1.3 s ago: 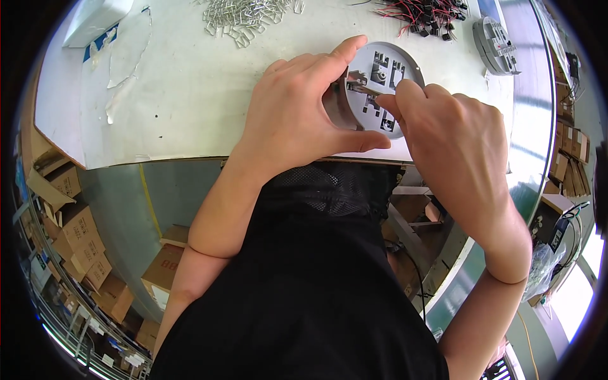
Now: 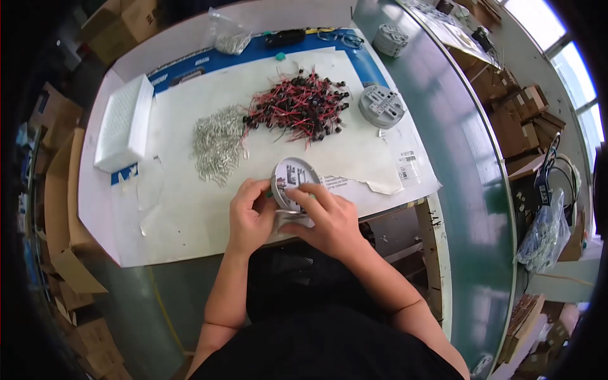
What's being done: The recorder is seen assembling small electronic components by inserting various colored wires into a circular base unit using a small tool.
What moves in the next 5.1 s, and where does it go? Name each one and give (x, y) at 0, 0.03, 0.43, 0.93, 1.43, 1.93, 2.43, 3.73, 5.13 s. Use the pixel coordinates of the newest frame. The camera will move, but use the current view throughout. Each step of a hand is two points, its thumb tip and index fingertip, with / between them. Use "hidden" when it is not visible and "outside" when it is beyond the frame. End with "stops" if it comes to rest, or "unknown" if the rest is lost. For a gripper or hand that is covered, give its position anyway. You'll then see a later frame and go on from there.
gray circular base unit: (295, 183) (294, 184) (468, 119) (478, 167) stops
gray circular base unit: (382, 104) (382, 104) (382, 104) (382, 104) (344, 126) (286, 197) (287, 196) (292, 194) (282, 198)
metal tweezers: (291, 213) (289, 214) (490, 113) (406, 95) (378, 102) (344, 113) (358, 157) (313, 189) (248, 129)
left hand: (278, 198)/(279, 177) (277, 196)/(278, 177) (231, 216)/(235, 203) (137, 268)/(134, 263) (242, 238)/(202, 199) (306, 225)/(275, 162) (307, 214)/(283, 164) (299, 197)/(289, 194) (267, 214)/(267, 204)
right hand: (288, 222)/(295, 194) (288, 220)/(295, 192) (477, 119)/(477, 117) (404, 102)/(413, 116) (374, 125)/(377, 134) (342, 128)/(348, 123) (330, 170)/(332, 158) (320, 199)/(317, 189) (258, 146)/(263, 138)

